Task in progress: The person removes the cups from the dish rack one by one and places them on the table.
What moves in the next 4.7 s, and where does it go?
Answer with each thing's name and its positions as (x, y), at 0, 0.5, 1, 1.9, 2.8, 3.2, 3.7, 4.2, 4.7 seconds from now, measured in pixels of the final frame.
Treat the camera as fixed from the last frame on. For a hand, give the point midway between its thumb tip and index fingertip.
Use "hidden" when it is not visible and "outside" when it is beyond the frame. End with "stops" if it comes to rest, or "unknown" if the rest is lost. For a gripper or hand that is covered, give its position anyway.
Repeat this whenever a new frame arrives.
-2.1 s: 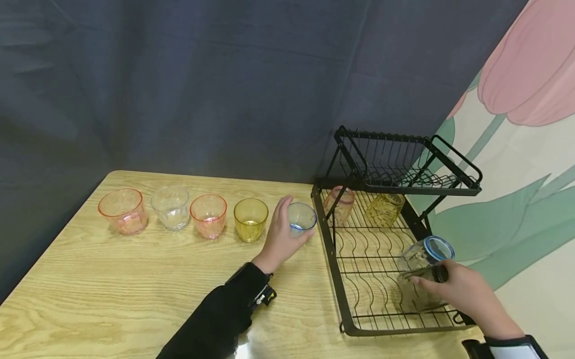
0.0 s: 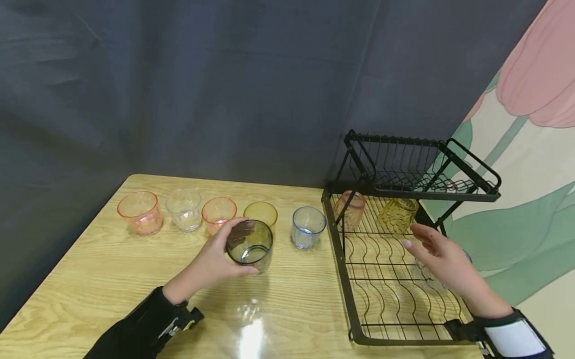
smoky gray glass cup: (251, 246) (167, 241) (130, 238) stops
large blue glass cup: (437, 275) (438, 267) (434, 266) (422, 265) (302, 254) (281, 256) (263, 258) (193, 251) (175, 245)
left hand: (259, 244) (172, 233) (130, 232) (118, 211) (292, 251) (299, 250) (279, 257) (206, 243) (186, 234)
right hand: (414, 233) (440, 246) (441, 252) (431, 250) (330, 233) (315, 233) (320, 237) (364, 216) (366, 192)

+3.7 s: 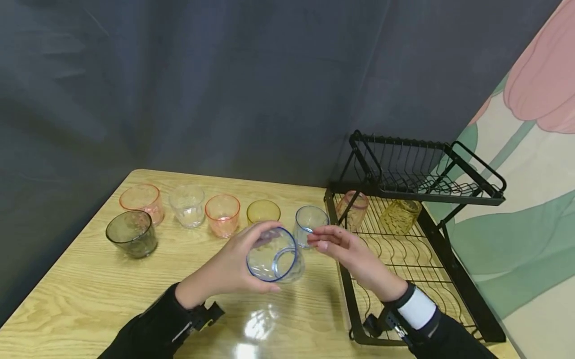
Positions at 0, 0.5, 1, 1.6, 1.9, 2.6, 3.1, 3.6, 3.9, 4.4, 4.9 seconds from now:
large blue glass cup: (276, 255) (198, 247) (180, 241) (181, 241) (182, 240) (176, 240) stops
pink glass cup: (351, 209) (351, 209) (351, 209) (351, 210) (359, 212) (380, 229) (342, 240) (311, 266) (312, 277) (309, 271) (278, 246)
left hand: (284, 256) (210, 240) (189, 230) (188, 230) (188, 228) (200, 218) (254, 228) (312, 258) (321, 273) (320, 275) (289, 248)
right hand: (324, 237) (368, 216) (370, 192) (351, 205) (359, 206) (392, 215) (355, 222) (323, 237) (318, 244) (316, 241) (350, 225)

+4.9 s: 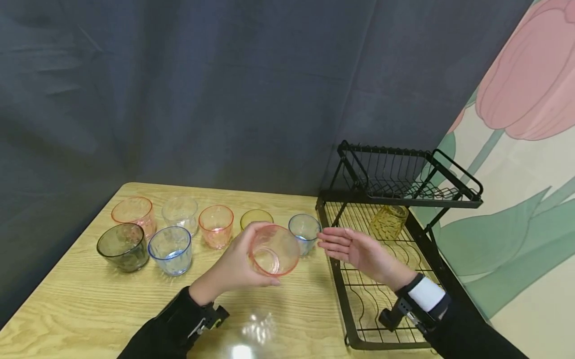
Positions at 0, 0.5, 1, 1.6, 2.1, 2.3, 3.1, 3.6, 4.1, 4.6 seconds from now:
pink glass cup: (273, 251) (237, 249) (228, 255) (223, 257) (222, 255) stops
amber yellow glass cup: (389, 221) (389, 221) (386, 221) (385, 217) (388, 224) (388, 229) (348, 252) (334, 271) (320, 267) (301, 263)
left hand: (283, 253) (248, 249) (236, 252) (231, 255) (226, 249) (226, 246) (304, 259) (330, 276) (324, 278) (307, 272)
right hand: (341, 230) (382, 203) (392, 204) (383, 208) (387, 221) (389, 226) (350, 232) (325, 244) unknown

